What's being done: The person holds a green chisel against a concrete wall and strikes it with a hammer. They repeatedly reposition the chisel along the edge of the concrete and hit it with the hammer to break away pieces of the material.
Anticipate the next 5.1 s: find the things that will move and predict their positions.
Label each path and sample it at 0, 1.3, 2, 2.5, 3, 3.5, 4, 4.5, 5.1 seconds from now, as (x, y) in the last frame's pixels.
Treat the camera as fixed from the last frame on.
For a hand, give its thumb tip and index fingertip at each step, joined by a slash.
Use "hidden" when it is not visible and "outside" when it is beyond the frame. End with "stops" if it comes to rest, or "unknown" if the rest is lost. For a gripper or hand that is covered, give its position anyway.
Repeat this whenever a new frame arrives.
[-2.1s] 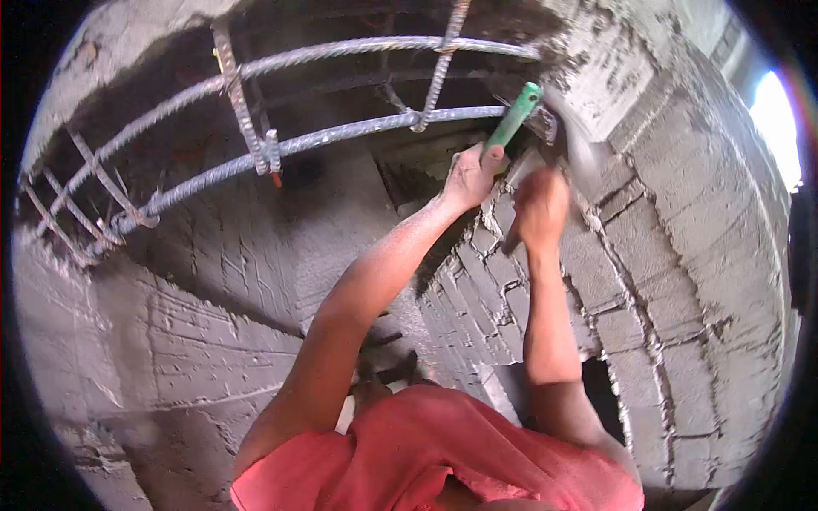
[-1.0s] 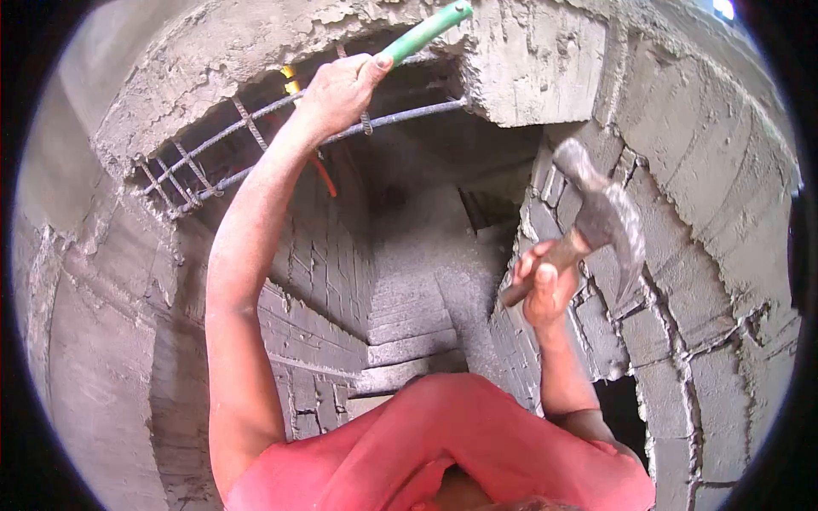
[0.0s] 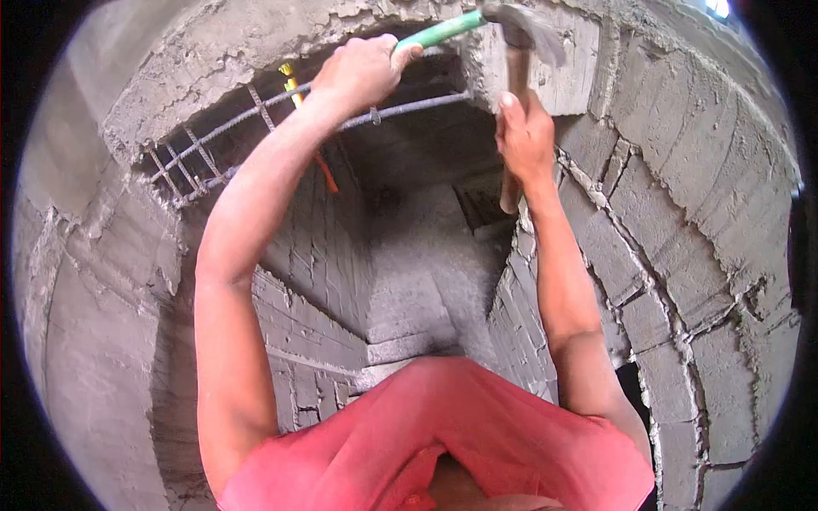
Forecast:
green-handled chisel: (432, 36) (426, 33) (431, 32) (430, 31) (432, 33) (421, 39) (431, 33) (429, 35) (460, 100)
claw hammer with wooden handle: (518, 89) (557, 83) (557, 65) (527, 79) (514, 94) (506, 91) (512, 82) (570, 83) (569, 196)
left hand: (416, 44)/(387, 55) (414, 42)/(389, 51) (416, 40)/(389, 50) (416, 33)/(389, 38) (421, 45)/(393, 48) (417, 49)/(392, 56) (414, 40)/(393, 46) (417, 43)/(390, 46) (447, 116)/(429, 120)
right hand: (509, 92)/(506, 106) (529, 87)/(522, 99) (529, 69)/(532, 86) (504, 88)/(510, 99) (492, 106)/(498, 121) (495, 107)/(501, 115) (491, 95)/(494, 111) (530, 76)/(533, 76) (549, 223)/(543, 212)

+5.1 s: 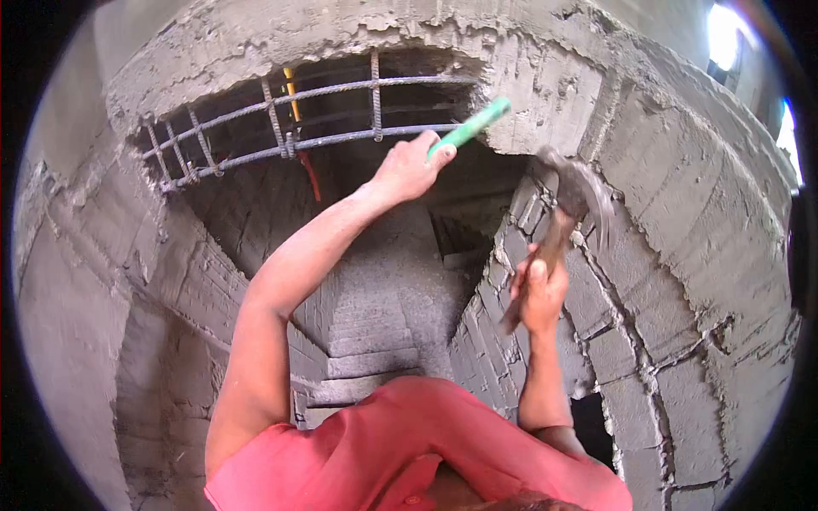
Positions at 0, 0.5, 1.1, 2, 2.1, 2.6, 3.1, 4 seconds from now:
green-handled chisel: (465, 132) (456, 53) (459, 55) (461, 64) (459, 64) (455, 68) (454, 66) (444, 66)
claw hammer with wooden handle: (557, 234) (604, 222) (592, 212) (669, 158) (616, 132) (611, 117) (592, 93) (655, 101)
left hand: (451, 145)/(432, 146) (439, 57)/(410, 74) (439, 64)/(417, 74) (443, 75)/(417, 82) (443, 76)/(417, 81) (439, 80)/(414, 87) (441, 76)/(416, 82) (428, 72)/(405, 82)
right hand: (538, 257)/(531, 246) (596, 231)/(572, 215) (586, 223)/(558, 206) (628, 135)/(620, 119) (582, 127)/(566, 120) (574, 112)/(563, 119) (555, 100)/(551, 102) (649, 77)/(615, 62)

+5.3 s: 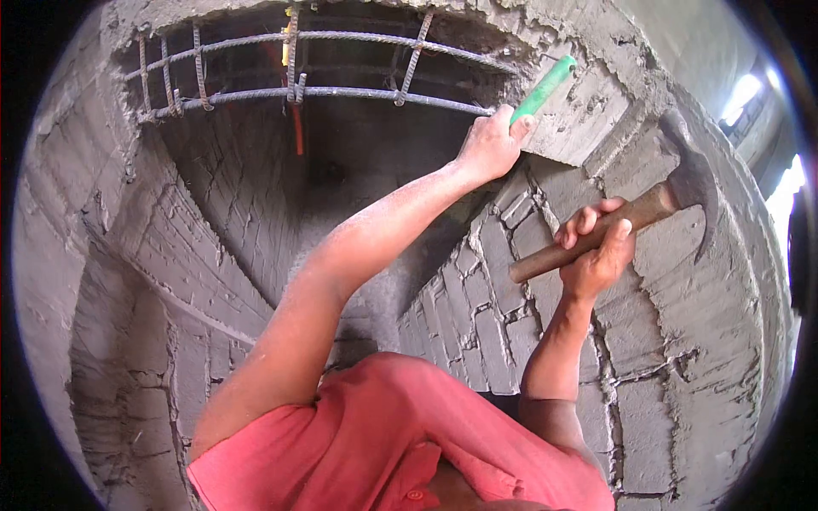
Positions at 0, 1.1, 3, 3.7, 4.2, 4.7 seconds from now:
green-handled chisel: (537, 97) (523, 94) (514, 92) (522, 96) (521, 95) (513, 91)
claw hammer with wooden handle: (626, 220) (666, 234) (583, 182) (606, 197) (589, 178) (564, 172)
left hand: (531, 117)/(511, 122) (520, 114)/(499, 124) (499, 108)/(476, 114) (511, 114)/(494, 130) (513, 107)/(491, 127) (498, 105)/(475, 127)
right hand: (630, 220)/(604, 202) (679, 259)/(667, 212) (586, 159)/(577, 158) (612, 178)/(604, 176) (572, 161)/(574, 163) (549, 160)/(551, 161)

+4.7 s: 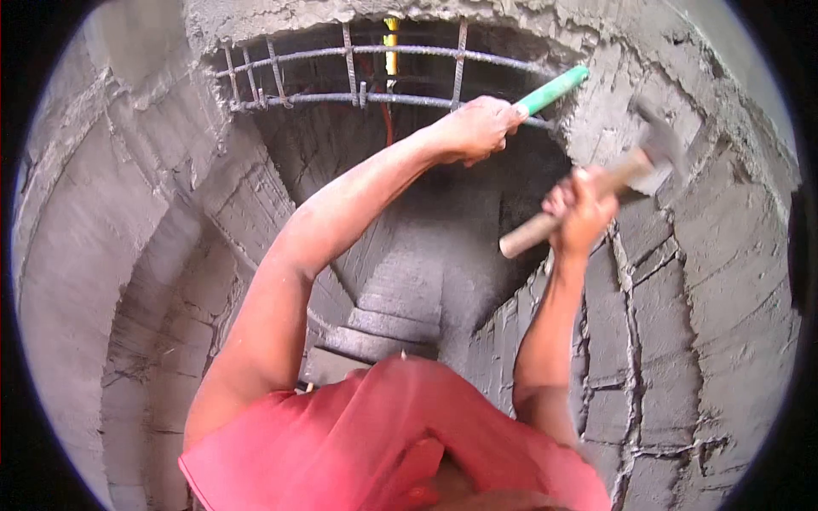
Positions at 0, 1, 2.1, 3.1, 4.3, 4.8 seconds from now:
green-handled chisel: (543, 96) (538, 96) (539, 94) (534, 89) (528, 86) (517, 82)
claw hammer with wooden handle: (601, 187) (565, 168) (568, 158) (698, 275) (695, 273) (729, 331)
left hand: (526, 110)/(508, 134) (522, 117)/(505, 135) (526, 107)/(506, 135) (515, 101)/(494, 117) (511, 100)/(489, 112) (496, 90)/(476, 107)
right hand: (583, 171)/(586, 172) (572, 154)/(578, 153) (610, 181)/(608, 195) (681, 232)/(672, 233) (696, 253)/(689, 239) (738, 332)/(720, 317)

